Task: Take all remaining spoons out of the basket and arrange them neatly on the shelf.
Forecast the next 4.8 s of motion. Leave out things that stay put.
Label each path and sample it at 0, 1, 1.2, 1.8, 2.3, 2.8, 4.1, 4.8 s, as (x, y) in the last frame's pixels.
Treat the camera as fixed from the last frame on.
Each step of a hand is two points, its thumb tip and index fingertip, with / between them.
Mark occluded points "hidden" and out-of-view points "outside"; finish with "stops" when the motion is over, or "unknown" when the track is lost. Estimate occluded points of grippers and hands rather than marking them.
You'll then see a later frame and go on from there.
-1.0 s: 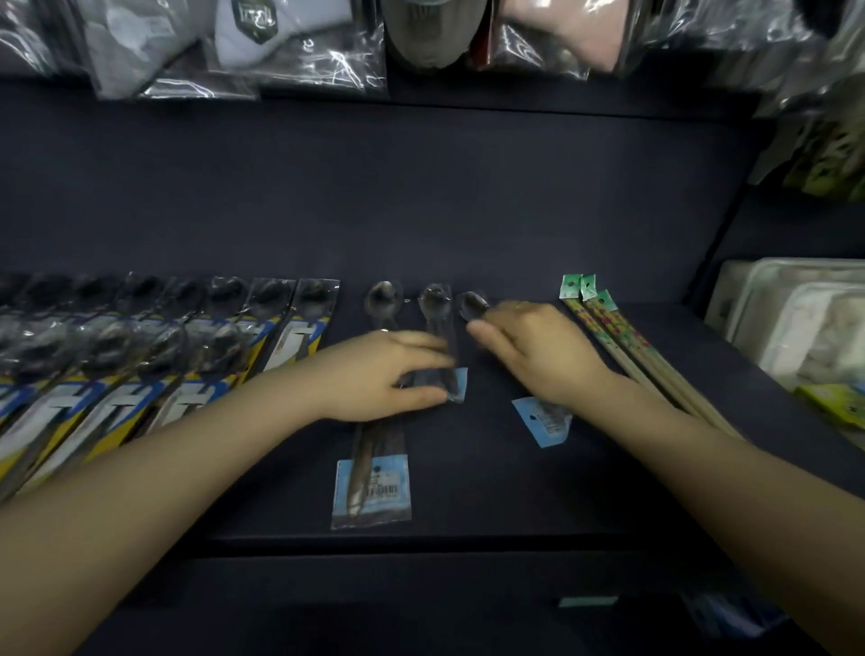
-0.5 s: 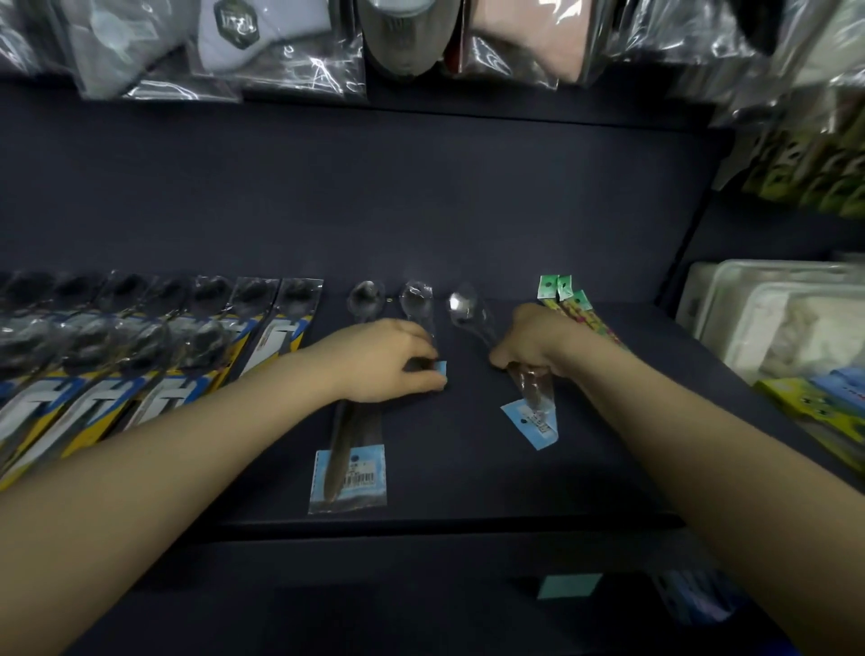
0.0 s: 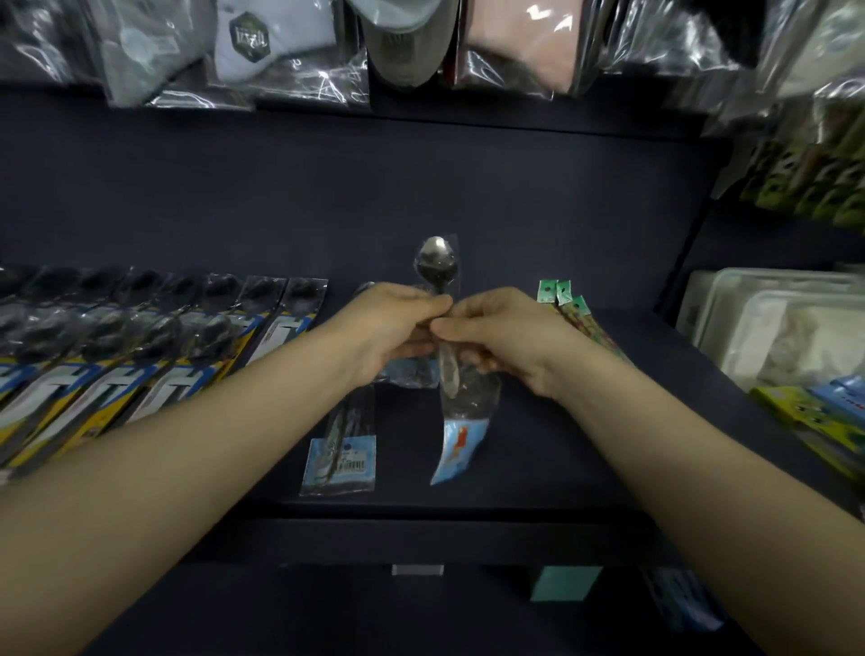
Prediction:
wrapped metal spoon with blue label: (449, 349) (377, 392) (358, 400) (368, 398) (390, 393) (405, 393) (430, 377) (430, 377)
wrapped metal spoon with blue label: (345, 417) (345, 417) (338, 411) (334, 408) (329, 407) (354, 406) (367, 377) (367, 377)
bunch of chopstick packs with green tags: (592, 329) (592, 329) (592, 329) (592, 329) (592, 329) (592, 329) (602, 365) (639, 368)
left hand: (453, 297)/(460, 312) (404, 354)/(403, 357) (369, 403)/(394, 364) (332, 477)/(378, 387) (332, 469)/(377, 383) (352, 437)/(379, 349) (514, 351)/(521, 329) (624, 422)/(613, 366)
right hand: (428, 330)/(439, 338) (405, 402)/(402, 416) (376, 443)/(387, 439) (373, 365)/(413, 358) (403, 360)/(437, 353) (403, 334)/(411, 332) (617, 374)/(620, 369) (625, 366)/(626, 363)

